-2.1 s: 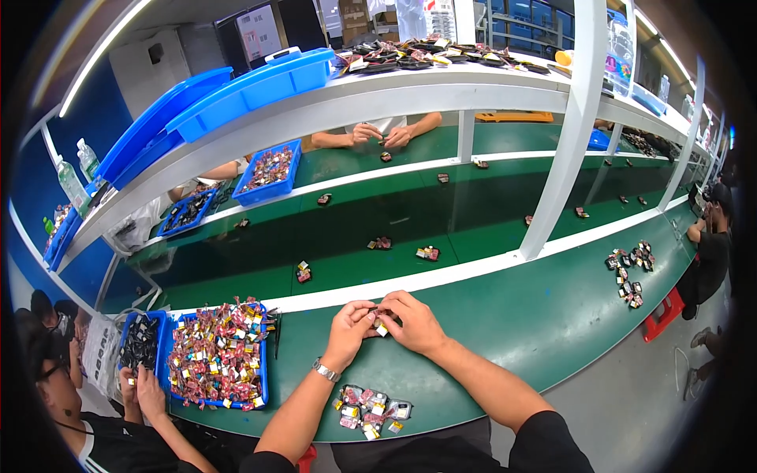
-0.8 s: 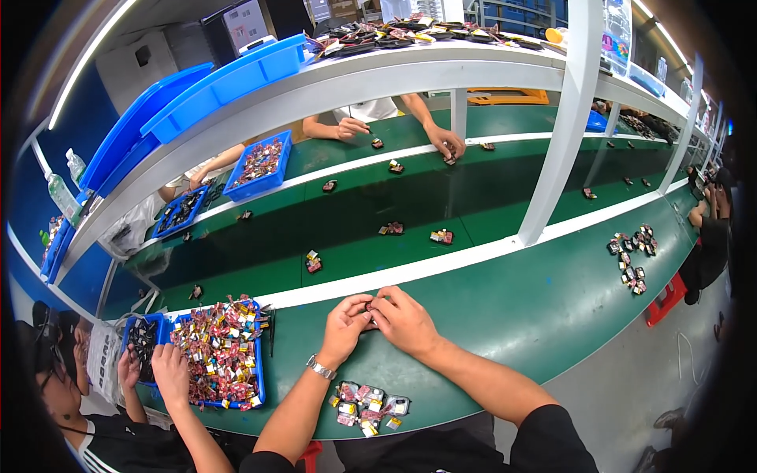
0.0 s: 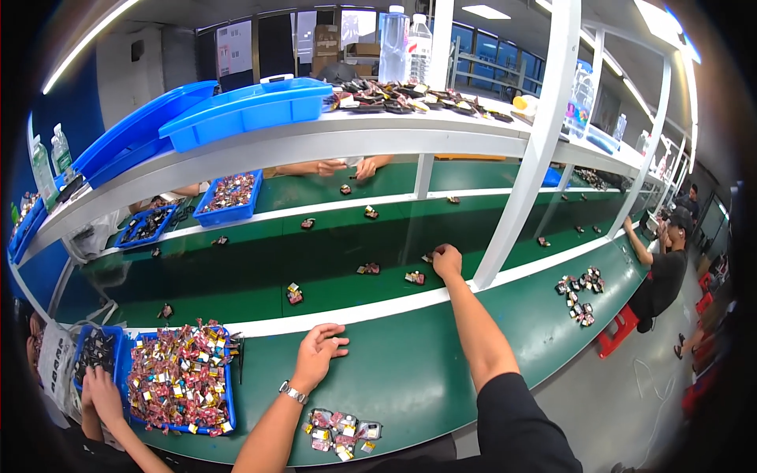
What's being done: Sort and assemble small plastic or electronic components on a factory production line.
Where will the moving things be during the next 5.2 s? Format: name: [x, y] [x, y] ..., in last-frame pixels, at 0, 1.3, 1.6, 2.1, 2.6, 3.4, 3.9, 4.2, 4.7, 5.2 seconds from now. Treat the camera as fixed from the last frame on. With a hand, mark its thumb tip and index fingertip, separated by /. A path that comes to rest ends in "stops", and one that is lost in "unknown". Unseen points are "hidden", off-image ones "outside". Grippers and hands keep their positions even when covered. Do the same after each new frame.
small black module with pink circuit board: [415, 278] [340, 347] [332, 347] [329, 347] [339, 346] stops
right hand: [434, 251]/[439, 249] [351, 346]/[349, 339] [351, 342]/[347, 333] [359, 348]/[352, 341] [355, 350]/[354, 346] [352, 351]/[349, 346] [351, 350]/[349, 344] [349, 353]/[346, 345] [350, 353]/[346, 345] [349, 345]/[348, 338]

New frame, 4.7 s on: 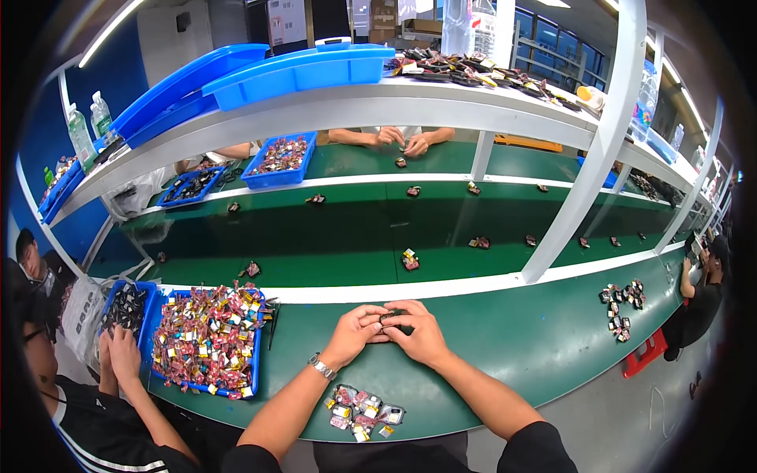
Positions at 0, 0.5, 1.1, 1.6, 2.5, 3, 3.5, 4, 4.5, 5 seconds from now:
small black module with pink circuit board: [387, 322] [389, 322] [394, 323] [402, 327] [498, 189] stops
small black module with pink circuit board: [479, 242] [479, 242] [479, 242] [479, 242] [479, 242] [503, 236] [425, 346] stops
small black module with pink circuit board: [410, 260] [410, 260] [410, 260] [410, 260] [410, 260] [410, 260] [469, 258] [413, 336] [382, 322] [383, 325]
right hand: [388, 331]/[386, 322] [389, 323]/[390, 315] [388, 324]/[390, 315] [392, 320]/[393, 309] [465, 228]/[467, 221] [503, 239]/[507, 236] [460, 260]/[473, 260] [409, 326]/[406, 312] [388, 320]/[390, 313] [394, 327]/[392, 321]

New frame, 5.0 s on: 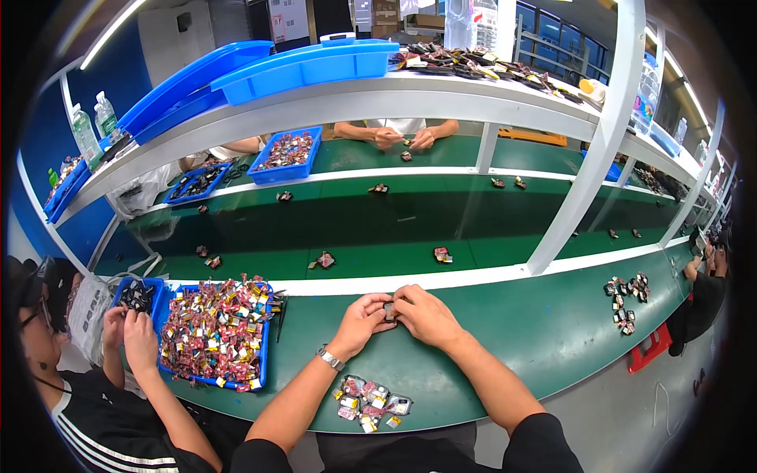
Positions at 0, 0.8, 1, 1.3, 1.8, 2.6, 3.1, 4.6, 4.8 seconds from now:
small black module with pink circuit board: [390, 311] [404, 315] [412, 308] [416, 306] [416, 304] [427, 301] [433, 300] [412, 306] [414, 308]

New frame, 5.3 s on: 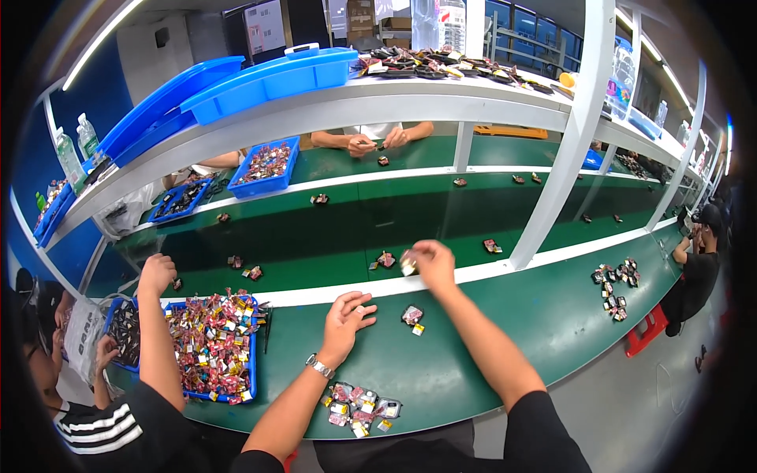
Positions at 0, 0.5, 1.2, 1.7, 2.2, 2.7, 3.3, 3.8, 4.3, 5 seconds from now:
small black module with pink circuit board: [412, 317] [412, 317] [377, 318] [378, 319] [379, 321] [376, 319] stops
small black module with pink circuit board: [409, 263] [477, 237] stops
left hand: [362, 309]/[362, 296] [367, 311]/[370, 301] [370, 312]/[376, 303] [372, 320]/[378, 304] [374, 327]/[378, 310] [371, 322]/[375, 310] [368, 321]/[370, 308] stops
right hand: [410, 256]/[414, 250] [425, 293]/[430, 288] [385, 312]/[387, 304] [384, 327]/[380, 318] [386, 325]/[384, 321] [380, 326]/[379, 321] [378, 327]/[374, 319] [377, 328]/[375, 319] [382, 323]/[381, 315] [377, 320]/[379, 313]

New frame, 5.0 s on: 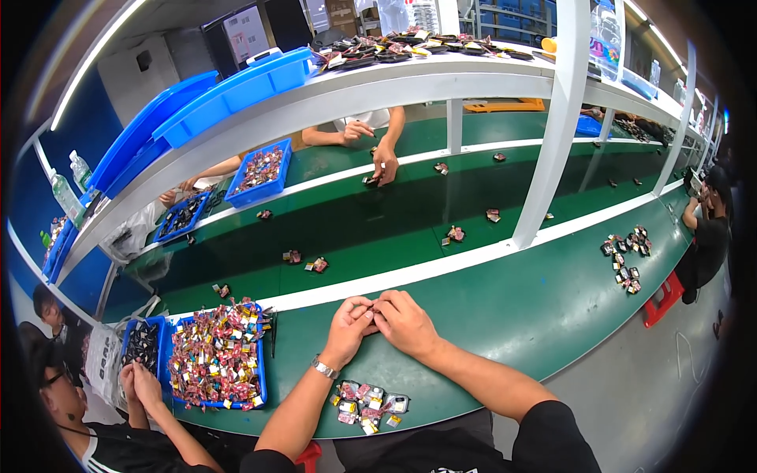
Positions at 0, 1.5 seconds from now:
small black module with pink circuit board: [374, 312] [405, 243]
right hand: [378, 316]/[379, 308] [475, 226]/[485, 224]

